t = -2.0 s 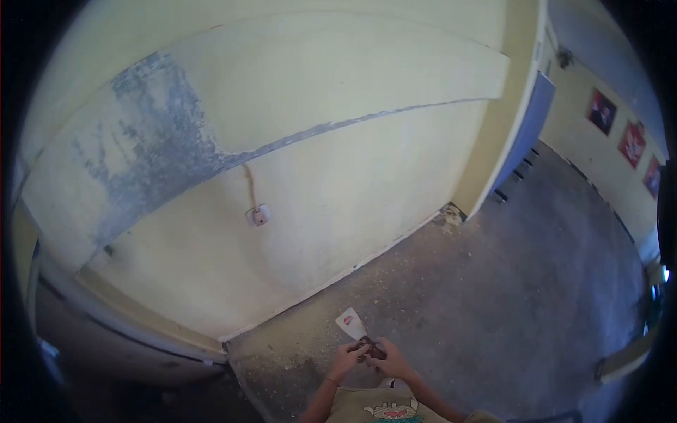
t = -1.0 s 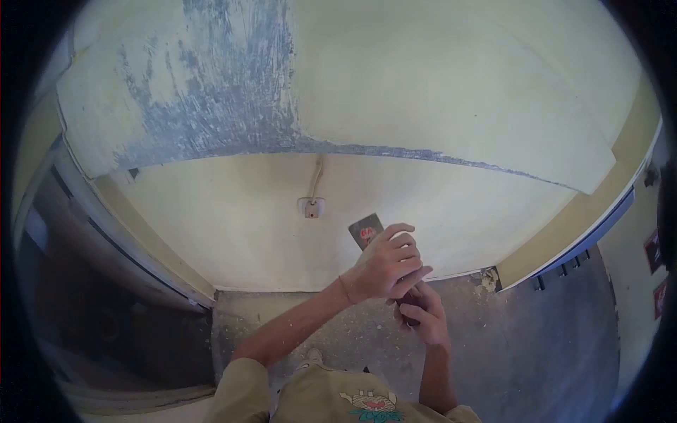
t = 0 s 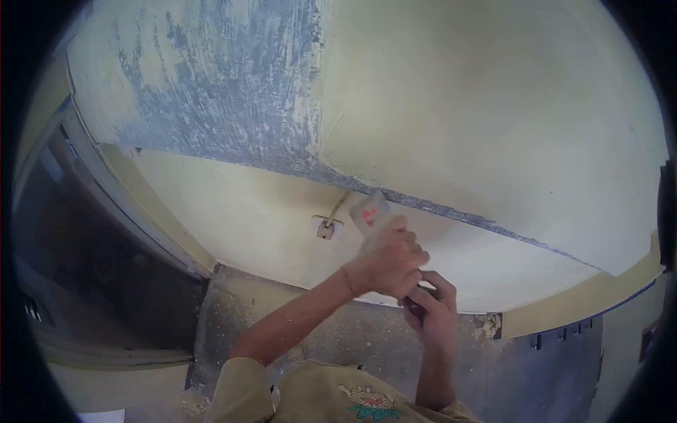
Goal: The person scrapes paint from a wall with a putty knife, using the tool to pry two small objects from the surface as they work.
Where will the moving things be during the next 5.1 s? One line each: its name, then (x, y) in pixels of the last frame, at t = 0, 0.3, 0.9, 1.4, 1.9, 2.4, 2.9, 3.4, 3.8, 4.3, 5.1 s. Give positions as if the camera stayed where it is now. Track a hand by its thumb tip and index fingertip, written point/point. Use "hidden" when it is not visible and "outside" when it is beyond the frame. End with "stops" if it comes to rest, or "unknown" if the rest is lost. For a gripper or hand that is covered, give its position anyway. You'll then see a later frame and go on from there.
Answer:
putty knife with dark red handle: (391, 252) (384, 245) (391, 254) (382, 248) (371, 242) (366, 240) (363, 240) (369, 239) (373, 241) (371, 243) (355, 234)
left hand: (406, 268)/(401, 262) (407, 274)/(400, 268) (401, 271)/(399, 263) (396, 265)/(390, 259) (389, 265)/(381, 258) (386, 270)/(378, 261) (383, 271)/(374, 266) (382, 262)/(374, 257) (391, 260)/(383, 257) (378, 257)/(374, 252) (374, 256)/(364, 252)
right hand: (406, 282)/(403, 271) (409, 285)/(409, 275) (404, 285)/(403, 282) (397, 286)/(397, 283) (390, 286)/(390, 284) (383, 283)/(385, 283) (378, 287)/(379, 289) (380, 280)/(380, 280) (386, 279)/(385, 280) (385, 280)/(383, 279) (369, 275)/(369, 277)

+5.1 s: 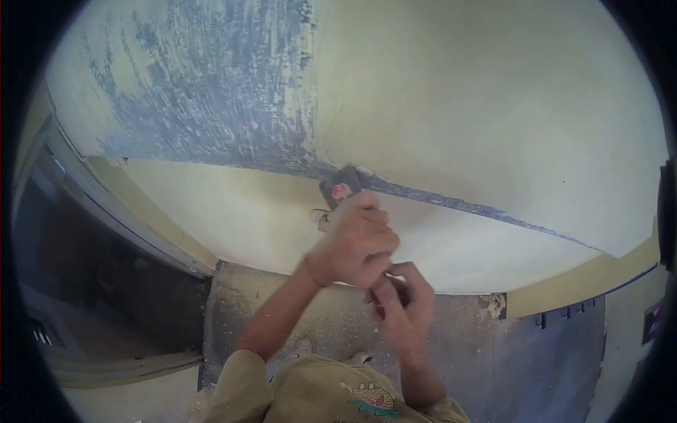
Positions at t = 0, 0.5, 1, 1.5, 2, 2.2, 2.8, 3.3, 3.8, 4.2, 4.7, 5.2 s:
putty knife with dark red handle: (361, 235) (359, 234) (345, 226) (353, 234) (340, 228) (339, 226) (329, 221) (329, 227) (334, 231) (323, 220) (322, 228) (318, 230)
left hand: (382, 258)/(372, 255) (388, 258)/(378, 259) (378, 252)/(367, 251) (377, 255)/(365, 255) (368, 253)/(356, 252) (369, 251)/(358, 251) (353, 242)/(342, 241) (353, 250)/(343, 250) (355, 255)/(343, 252) (352, 253)/(339, 248) (343, 259)/(331, 253) (341, 251)/(328, 247)
right hand: (378, 278)/(378, 280) (374, 277)/(374, 277) (365, 269)/(368, 270) (367, 280)/(367, 282) (354, 274)/(355, 277) (351, 271)/(355, 273) (345, 268)/(345, 269) (342, 275)/(344, 275) (346, 275)/(348, 281) (336, 264)/(341, 269) (331, 275)/(338, 278) (330, 272)/(333, 276)

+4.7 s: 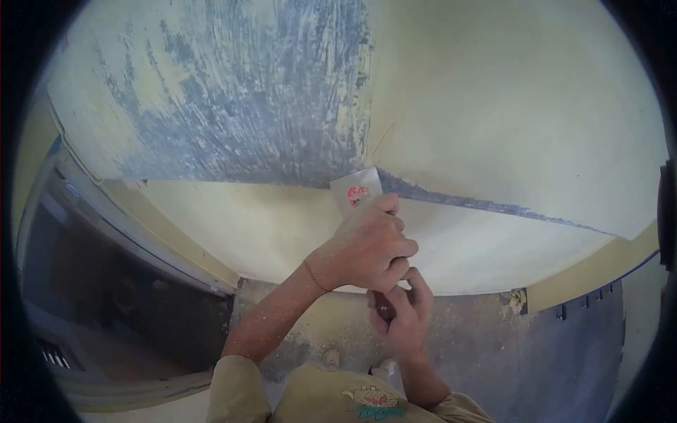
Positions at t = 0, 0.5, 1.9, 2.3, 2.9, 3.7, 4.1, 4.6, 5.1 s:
putty knife with dark red handle: (370, 239) (368, 241) (419, 379) (382, 362) (362, 324) (338, 198) (335, 198) (334, 200) (339, 206)
left hand: (395, 266)/(383, 262) (392, 259)/(381, 256) (293, 363)/(291, 359) (290, 351)/(291, 350) (351, 326)/(368, 323) (338, 153)/(350, 167) (335, 140)/(345, 153) (337, 130)/(341, 155) (339, 133)/(346, 148)
right hand: (382, 282)/(387, 285) (382, 280)/(383, 284) (418, 384)/(419, 388) (390, 376)/(390, 373) (373, 372)/(382, 342) (315, 274)/(340, 248) (312, 268)/(336, 243) (315, 258)/(336, 235) (317, 262)/(341, 235)

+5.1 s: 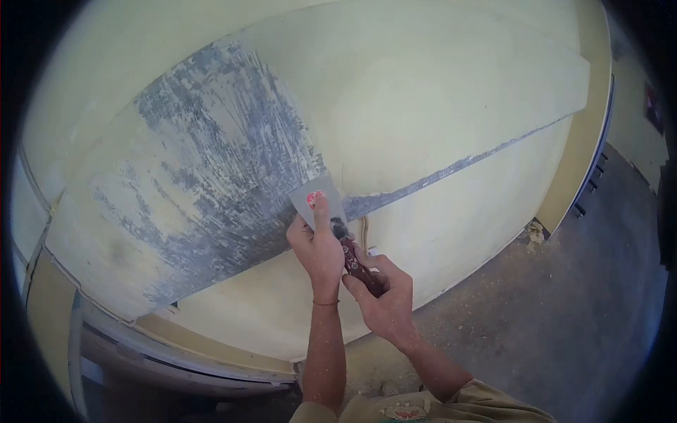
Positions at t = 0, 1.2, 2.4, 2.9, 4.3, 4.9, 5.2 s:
putty knife with dark red handle: (338, 228) (319, 189) (316, 183) (347, 255) (329, 234) stops
left hand: (314, 187)/(323, 195) (297, 147)/(314, 162) (289, 142)/(307, 157) (327, 225)/(337, 225) (305, 202)/(313, 205) (305, 202)/(316, 205) (296, 190)/(304, 193)
right hand: (345, 271)/(350, 246) (335, 244)/(337, 222) (338, 242)/(340, 218) (366, 289)/(365, 267) (351, 265)/(345, 255) (351, 262)/(345, 251) (345, 255)/(340, 246)

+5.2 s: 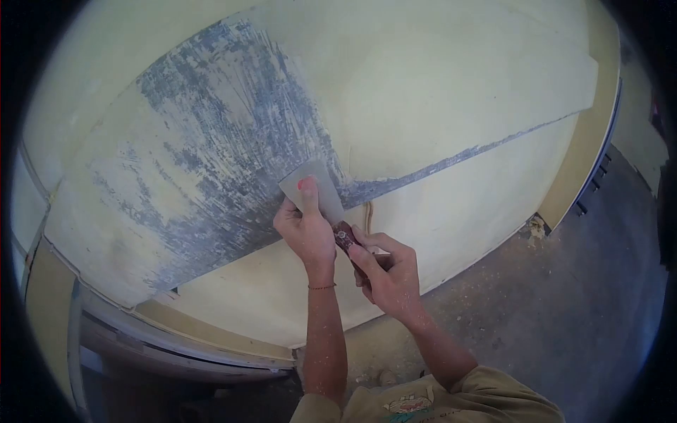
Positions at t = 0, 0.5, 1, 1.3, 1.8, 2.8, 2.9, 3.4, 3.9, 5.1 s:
putty knife with dark red handle: (333, 219) (333, 217) (423, 331) (411, 316) (365, 238) (358, 237) (357, 235) (357, 230) (352, 222) (353, 212)
left hand: (302, 173)/(311, 176) (303, 171)/(312, 177) (355, 357)/(351, 354) (358, 340)/(357, 344) (393, 234)/(376, 235) (374, 238)/(364, 238) (377, 237)/(369, 235) (378, 230)/(369, 231) (377, 224)/(365, 220) (380, 218)/(365, 216)
right hand: (352, 240)/(347, 231) (350, 242)/(345, 232) (422, 339)/(426, 331) (418, 335)/(421, 319) (378, 281)/(380, 251) (372, 270)/(369, 267) (370, 267)/(367, 263) (372, 261)/(369, 259) (372, 253)/(367, 251) (373, 250)/(371, 246)

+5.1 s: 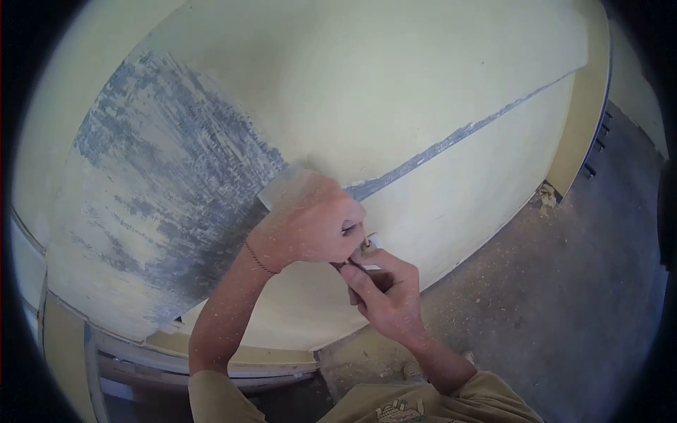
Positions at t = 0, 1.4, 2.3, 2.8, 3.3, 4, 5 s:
putty knife with dark red handle: (322, 233) (329, 243) (293, 205) hidden hidden (457, 343) (345, 264)
left hand: (356, 235)/(337, 236) (353, 241)/(339, 235) (330, 203)/(308, 196) (337, 365)/(339, 355) outside outside (319, 226)/(330, 226)
right hand: (351, 274)/(349, 268) (350, 276)/(352, 271) (315, 245)/(315, 238) (493, 363)/(498, 360) (509, 351)/(509, 354) (466, 348)/(470, 348) (366, 293)/(358, 273)

